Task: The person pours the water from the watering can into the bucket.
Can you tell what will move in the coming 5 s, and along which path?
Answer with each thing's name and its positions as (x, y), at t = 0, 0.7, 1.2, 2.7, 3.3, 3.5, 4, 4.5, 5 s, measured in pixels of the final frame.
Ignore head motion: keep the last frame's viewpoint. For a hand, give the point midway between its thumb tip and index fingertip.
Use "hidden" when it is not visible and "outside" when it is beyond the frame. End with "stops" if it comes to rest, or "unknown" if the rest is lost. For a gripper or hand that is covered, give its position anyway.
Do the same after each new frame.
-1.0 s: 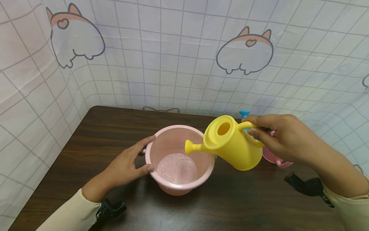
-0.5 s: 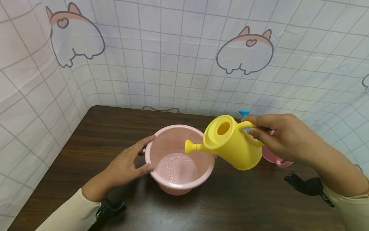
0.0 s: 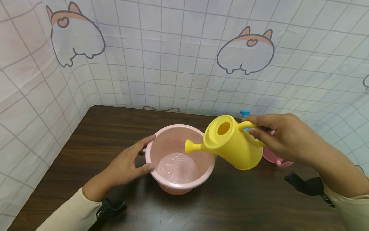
yellow watering can: (234, 142) (234, 143) (234, 143) (232, 142) (231, 141) (230, 141) (228, 140) (225, 140) (222, 140)
right hand: (244, 130) (244, 129) (243, 129) (240, 128) (236, 127) (235, 127) (228, 124) (222, 123) (214, 126)

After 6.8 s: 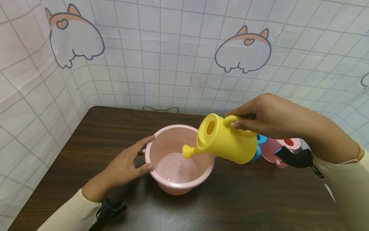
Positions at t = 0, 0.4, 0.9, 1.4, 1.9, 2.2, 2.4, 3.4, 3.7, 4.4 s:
yellow watering can: (227, 139) (232, 141) (238, 147) (239, 150) (235, 138) (233, 134) (232, 131) (224, 135) stops
right hand: (227, 125) (243, 127) (258, 145) (257, 157) (246, 149) (241, 145) (237, 142) (225, 146) (223, 150) (250, 145)

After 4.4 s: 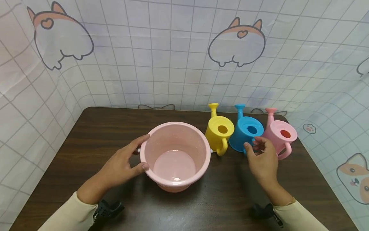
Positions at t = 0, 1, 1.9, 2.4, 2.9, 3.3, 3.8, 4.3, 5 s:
blue watering can: (246, 133) (247, 134) (251, 131) (259, 123) (261, 119) (255, 120) (242, 125) (229, 131) (230, 140)
right hand: (247, 140) (248, 145) (255, 142) (268, 134) (274, 132) (269, 133) (261, 137) (256, 143) (256, 154)

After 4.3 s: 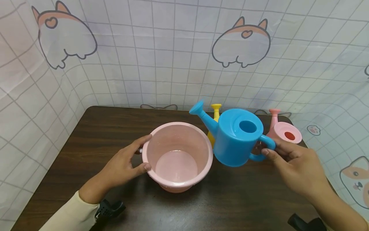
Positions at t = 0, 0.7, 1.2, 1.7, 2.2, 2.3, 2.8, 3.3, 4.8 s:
blue watering can: (238, 137) (237, 151) (233, 150) (231, 149) (229, 147) (229, 147) (228, 146) (228, 145) (224, 144)
right hand: (260, 146) (260, 156) (258, 155) (256, 151) (254, 147) (254, 146) (252, 142) (251, 140) (246, 134)

